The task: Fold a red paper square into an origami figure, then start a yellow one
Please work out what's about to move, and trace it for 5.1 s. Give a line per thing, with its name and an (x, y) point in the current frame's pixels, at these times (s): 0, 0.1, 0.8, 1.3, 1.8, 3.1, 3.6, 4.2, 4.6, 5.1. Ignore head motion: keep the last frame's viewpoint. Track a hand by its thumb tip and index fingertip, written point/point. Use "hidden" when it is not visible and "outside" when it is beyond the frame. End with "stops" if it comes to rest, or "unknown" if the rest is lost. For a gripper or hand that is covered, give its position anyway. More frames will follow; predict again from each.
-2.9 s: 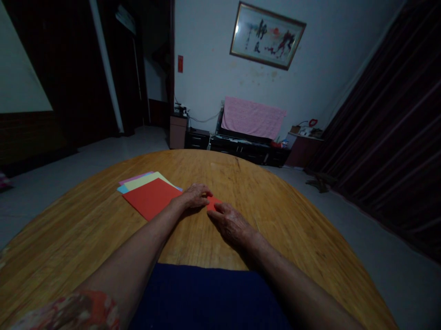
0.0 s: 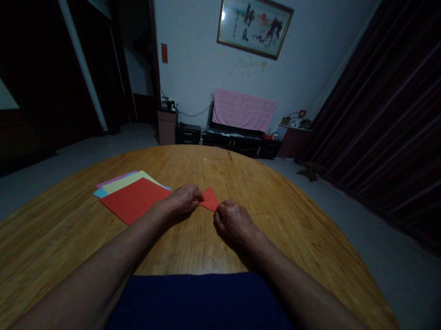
folded red origami paper: (209, 200) (210, 201) (206, 212) (206, 210) (206, 210) (206, 210) (207, 211) (210, 210) (212, 213) (214, 209)
left hand: (197, 202)/(201, 203) (197, 201)/(201, 203) (204, 202)/(205, 205) (203, 206)/(201, 204) (205, 209)/(200, 207) (205, 209)/(203, 202) (203, 203)/(202, 205) (202, 200)/(203, 204) (206, 205)/(206, 204) unknown
right hand: (217, 213)/(220, 217) (215, 215)/(218, 219) (220, 207)/(214, 210) (217, 211)/(216, 216) (215, 211)/(211, 214) (216, 212)/(210, 214) (217, 210)/(210, 210) (221, 212)/(218, 209) (220, 214)/(218, 210) (218, 205)/(216, 199)

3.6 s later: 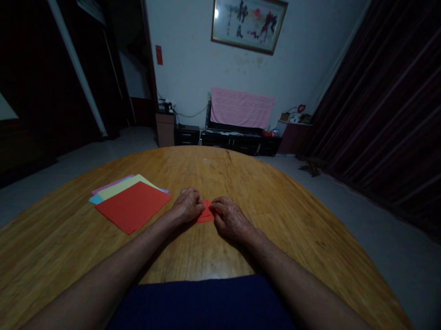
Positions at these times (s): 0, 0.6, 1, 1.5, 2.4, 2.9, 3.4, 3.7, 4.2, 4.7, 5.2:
folded red origami paper: (206, 213) (209, 212) (211, 215) (213, 210) (211, 203) (211, 207) (213, 213) (215, 218) (214, 221) stops
right hand: (216, 212)/(209, 212) (220, 213)/(217, 211) (219, 215)/(217, 212) (216, 206)/(214, 200) (224, 196)/(217, 196) (216, 201)/(213, 197) unknown

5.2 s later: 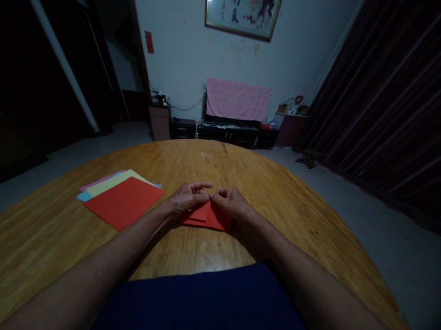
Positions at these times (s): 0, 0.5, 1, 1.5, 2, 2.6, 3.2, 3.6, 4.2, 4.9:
left hand: (210, 199)/(212, 187) (207, 204)/(201, 207) (206, 206)/(195, 211) (203, 212)/(193, 213) (203, 211)/(195, 213) (204, 212)/(195, 213) (203, 213)/(197, 214) (202, 213)/(205, 208) (203, 214)/(209, 214) (202, 216)/(200, 219)

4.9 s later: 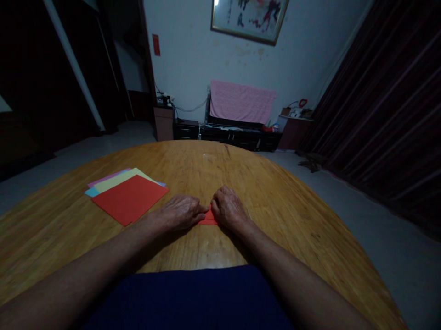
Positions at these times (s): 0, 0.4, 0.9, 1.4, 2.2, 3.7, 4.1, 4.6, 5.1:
folded red origami paper: (209, 217) (208, 217) (208, 216) (218, 215) (218, 215) (217, 212) (218, 211) (216, 213) (215, 214)
left hand: (204, 215)/(202, 218) (197, 221)/(193, 225) (195, 217)/(187, 225) (211, 216)/(207, 224) (211, 215)/(209, 219) (213, 215)/(212, 218) (213, 215)/(215, 219) (213, 215)/(217, 218) (211, 214)/(211, 218)
right hand: (214, 200)/(214, 203) (214, 200)/(214, 203) (214, 200)/(214, 203) (223, 206)/(225, 205) (223, 207)/(222, 206) (222, 205)/(220, 201) (225, 205)/(223, 206) (223, 209)/(217, 208) (221, 209)/(217, 212)

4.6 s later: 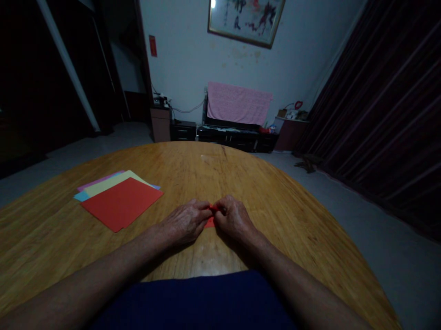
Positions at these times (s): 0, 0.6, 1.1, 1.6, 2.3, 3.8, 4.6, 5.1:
folded red origami paper: (212, 216) (211, 217) (210, 218) (211, 218) (211, 217) (202, 218) (208, 217) (212, 218)
left hand: (209, 219)/(213, 222) (206, 218)/(207, 221) (206, 218)/(207, 222) (207, 217)/(206, 222) (206, 218)/(204, 222) (199, 208)/(205, 209) (209, 205)/(207, 213) (211, 209)/(207, 214)
right hand: (219, 212)/(213, 211) (217, 212)/(212, 215) (216, 215)/(211, 218) (217, 215)/(213, 218) (217, 217)/(213, 220) (213, 227)/(210, 229) (215, 229)/(209, 230) (222, 226)/(217, 234)

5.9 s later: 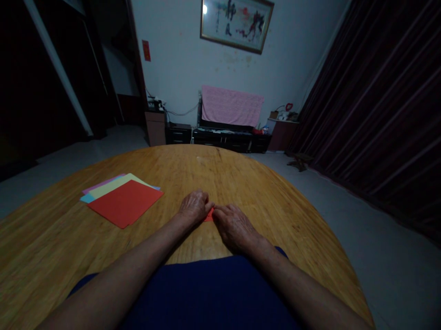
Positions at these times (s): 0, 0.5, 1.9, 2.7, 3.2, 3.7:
folded red origami paper: (209, 215) (209, 213) (198, 203) (198, 198) stops
left hand: (211, 203)/(206, 205) (208, 200)/(205, 203) (201, 190)/(198, 190) (196, 190)/(198, 189) (198, 191)/(199, 189) (197, 192)/(200, 192)
right hand: (218, 218)/(215, 222) (220, 219)/(222, 225) (204, 201)/(201, 200) (204, 198)/(201, 199) (211, 197)/(206, 197) (212, 201)/(207, 202)

